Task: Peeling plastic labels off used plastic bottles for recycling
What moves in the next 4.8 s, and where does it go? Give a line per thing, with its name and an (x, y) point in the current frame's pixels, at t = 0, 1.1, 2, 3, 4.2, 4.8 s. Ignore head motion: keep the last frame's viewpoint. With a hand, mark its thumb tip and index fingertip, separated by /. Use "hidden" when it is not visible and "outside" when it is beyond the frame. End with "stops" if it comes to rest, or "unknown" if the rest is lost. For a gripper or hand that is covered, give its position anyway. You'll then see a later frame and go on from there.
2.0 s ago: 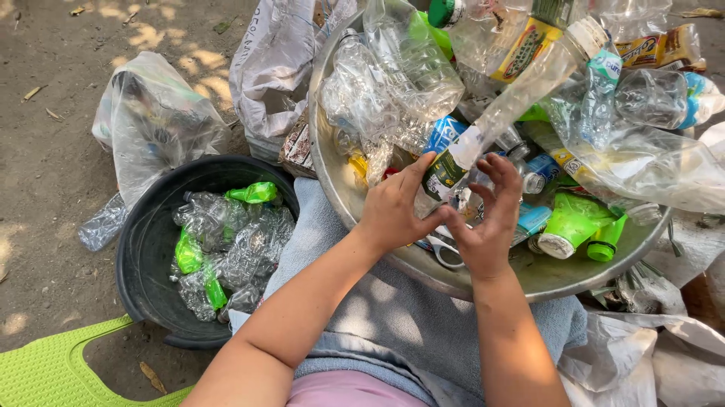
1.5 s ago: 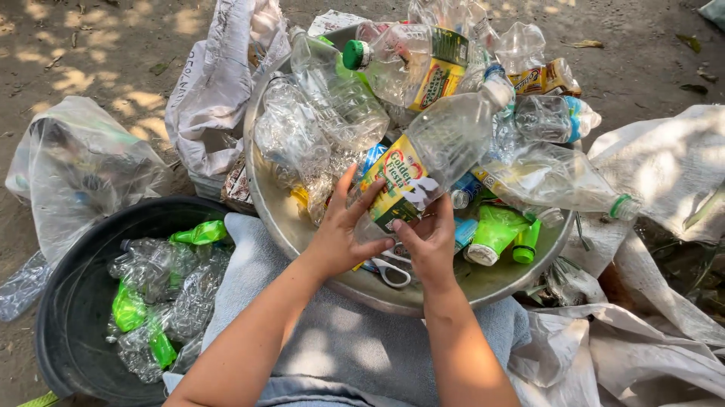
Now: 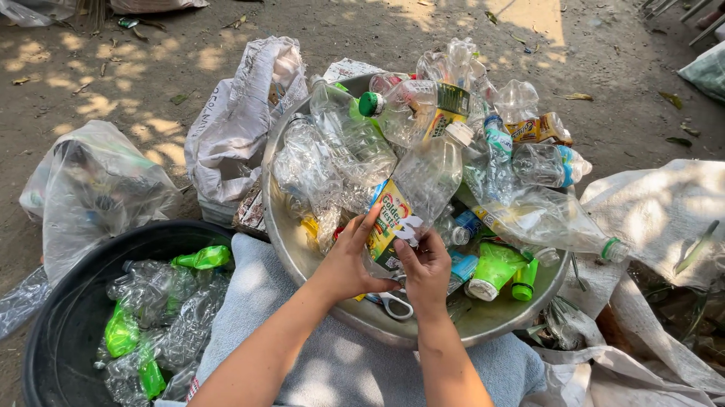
left hand: (401, 289)/(380, 205) (395, 278)/(372, 201) (382, 282)/(391, 209) (388, 277)/(381, 206) stops
right hand: (393, 238)/(402, 233) (389, 242)/(409, 235) (375, 254)/(407, 232) (387, 242)/(402, 231) stops

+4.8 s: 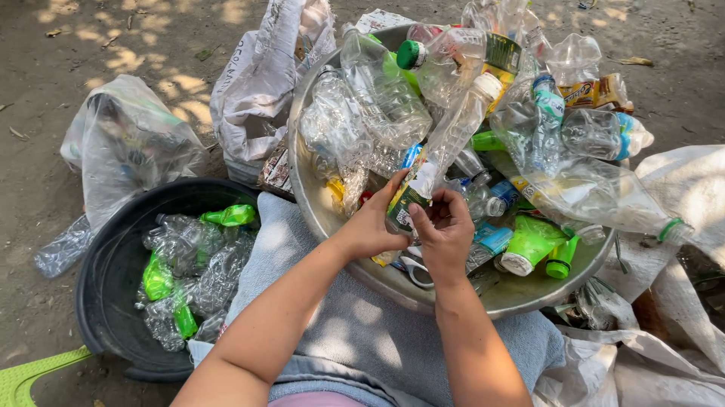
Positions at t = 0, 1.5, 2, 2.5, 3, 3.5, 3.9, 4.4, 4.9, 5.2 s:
clear Golden Fiesta bottle with white cap: (442, 153) (456, 155) (448, 149) (449, 150) (448, 151) (446, 151) (432, 136) (422, 143) (444, 148) (441, 146)
left hand: (414, 240)/(411, 169) (409, 242)/(420, 171) (406, 238)/(416, 165) (405, 236)/(413, 162) (406, 230)/(409, 158) (405, 229)/(405, 156) (403, 228)/(402, 158) (394, 239)/(409, 181) (419, 235)/(402, 157) (423, 236)/(403, 154)
right hand: (411, 207)/(429, 200) (442, 205)/(434, 207) (457, 202)/(451, 198) (431, 205)/(433, 200) (435, 203)/(432, 202) (443, 205)/(432, 206) (454, 206)/(446, 202) (432, 213)/(441, 201) (445, 203)/(445, 199) (445, 201)/(444, 202)

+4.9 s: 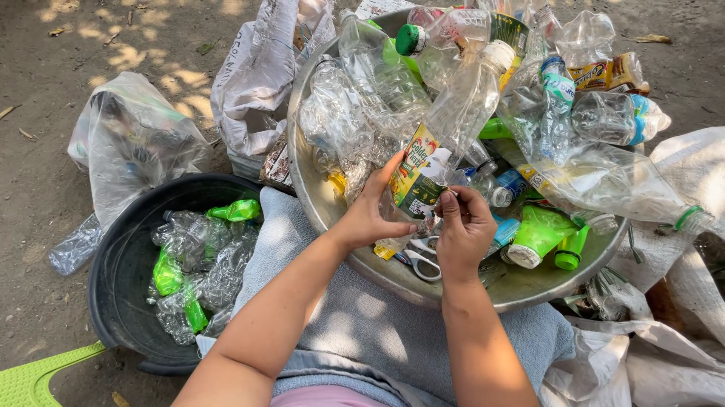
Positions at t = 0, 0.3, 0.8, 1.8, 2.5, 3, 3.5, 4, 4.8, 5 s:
clear Golden Fiesta bottle with white cap: (444, 138) (441, 136) (445, 139) (437, 135) (412, 118) (440, 134) (437, 142) (452, 158) (443, 150) (441, 148)
left hand: (421, 230)/(401, 149) (425, 230)/(402, 146) (425, 230)/(401, 146) (426, 221)/(391, 147) (406, 204)/(379, 139) (419, 222)/(395, 150) (416, 227)/(398, 158) (418, 251)/(412, 168) (409, 242)/(400, 165) (409, 243)/(400, 167)
right hand: (448, 195)/(448, 191) (447, 194)/(447, 194) (450, 197)/(448, 196) (455, 192)/(450, 194) (436, 198)/(456, 206) (437, 195)/(438, 194) (437, 203)/(428, 212) (474, 201)/(475, 209) (423, 224)/(441, 205) (444, 206)/(448, 188)

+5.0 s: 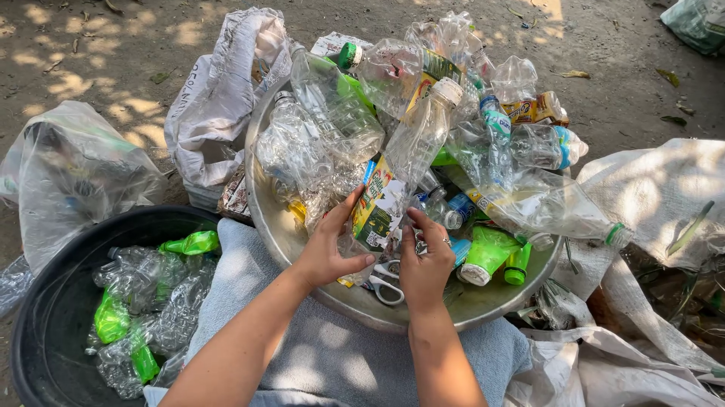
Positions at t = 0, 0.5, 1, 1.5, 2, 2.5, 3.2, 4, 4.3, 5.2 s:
clear Golden Fiesta bottle with white cap: (402, 172) (415, 181) (426, 165) (440, 181) (428, 190) (436, 188) (416, 163) stops
left hand: (376, 263)/(365, 191) (386, 263)/(359, 181) (377, 237)/(358, 194) (380, 240)/(365, 201) (370, 231)/(374, 209) (390, 258)/(372, 207) (380, 247)/(362, 197) (382, 253)/(366, 202) stops
right hand: (407, 225)/(410, 209) (393, 232)/(420, 202) (425, 226)/(449, 202) (411, 228)/(454, 202) (394, 236)/(448, 200) (427, 222)/(466, 201) (398, 226)/(420, 216) (397, 228)/(420, 214) (398, 228)/(420, 213) (407, 229)/(420, 214)

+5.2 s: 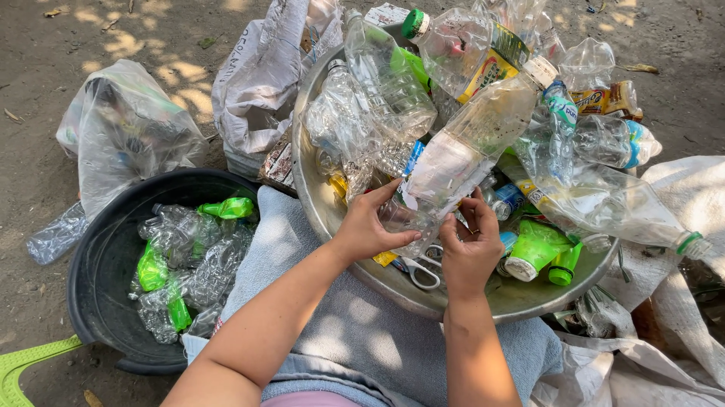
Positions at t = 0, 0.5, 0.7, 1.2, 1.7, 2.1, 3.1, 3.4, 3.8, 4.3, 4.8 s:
clear Golden Fiesta bottle with white cap: (464, 150) (462, 152) (463, 153) (468, 159) (457, 158) (441, 162) (452, 143) (448, 146) (453, 155) (438, 148) (433, 148)
left hand: (423, 241)/(410, 185) (421, 243)/(408, 184) (420, 245)/(411, 185) (418, 242)/(415, 186) (413, 240)/(406, 184) (409, 242)/(396, 186) (424, 225)/(402, 176) (427, 226)/(407, 173) (422, 233)/(407, 177) (410, 228)/(405, 183) (406, 226)/(405, 183)
right hand: (448, 216)/(464, 201) (436, 220)/(441, 214) (442, 217)/(443, 216) (442, 222)/(442, 221) (439, 225)/(440, 222) (438, 225)/(436, 224) (460, 210)/(461, 214) (433, 214)/(447, 210) (440, 214)/(444, 216) (479, 216)/(481, 217) (482, 213)/(465, 225)

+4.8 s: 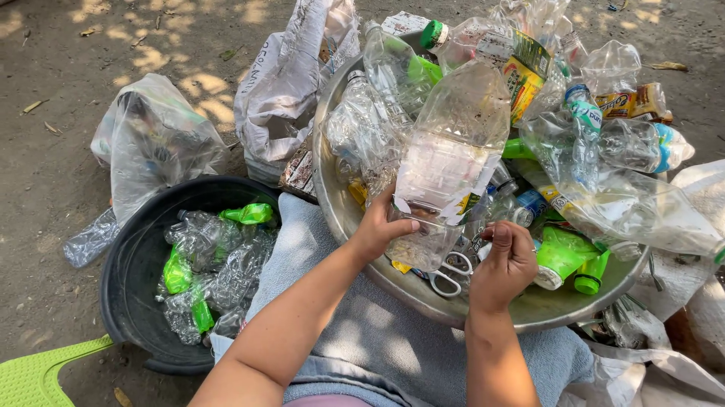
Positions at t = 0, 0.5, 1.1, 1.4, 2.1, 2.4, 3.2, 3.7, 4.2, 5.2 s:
clear Golden Fiesta bottle with white cap: (451, 156) (417, 136) (488, 161) (486, 154) (418, 153) (403, 169) (404, 176) stops
left hand: (423, 235)/(422, 191) (413, 211)/(399, 171) (440, 238)/(433, 187) (437, 237)/(432, 188) (425, 217)/(414, 204) (427, 230)/(421, 214) (431, 222)/(423, 224) (432, 229)/(422, 214) (427, 225)/(424, 204) (435, 226)/(424, 204)
right hand: (502, 222)/(484, 234) (497, 230)/(487, 217) (443, 223)/(477, 206) (446, 222)/(489, 201) (418, 232)/(445, 224) (424, 229)/(447, 220) (435, 225)/(452, 222) (433, 226)/(448, 220) (448, 232)/(454, 222) (441, 223)/(454, 215)

